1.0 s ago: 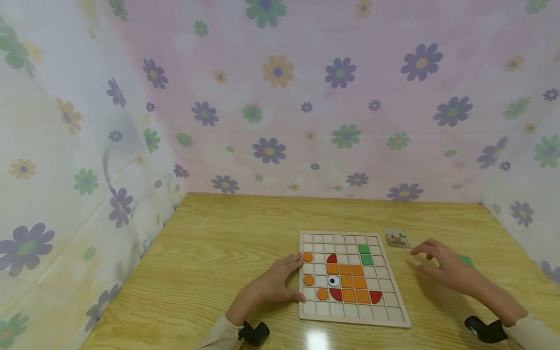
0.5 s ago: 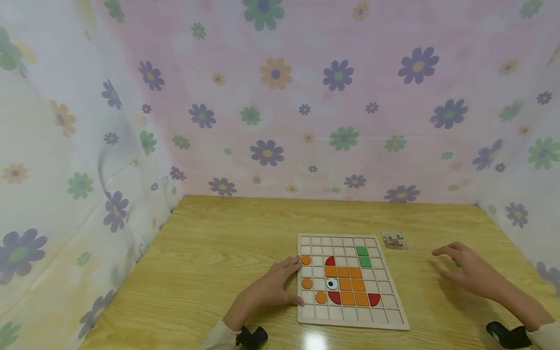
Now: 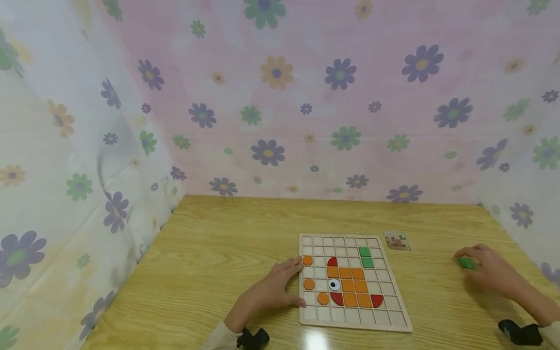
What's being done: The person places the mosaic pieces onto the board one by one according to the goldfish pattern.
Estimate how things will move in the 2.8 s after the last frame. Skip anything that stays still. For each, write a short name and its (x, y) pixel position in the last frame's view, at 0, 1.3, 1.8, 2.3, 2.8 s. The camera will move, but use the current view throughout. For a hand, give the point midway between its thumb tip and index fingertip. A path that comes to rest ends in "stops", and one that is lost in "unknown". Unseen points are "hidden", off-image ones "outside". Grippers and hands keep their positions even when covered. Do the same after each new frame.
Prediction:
green wooden mosaic tile: (467, 262) (440, 265) (418, 263) (403, 263) (382, 263)
right hand: (465, 267) (443, 269) (422, 266) (407, 265) (386, 265)

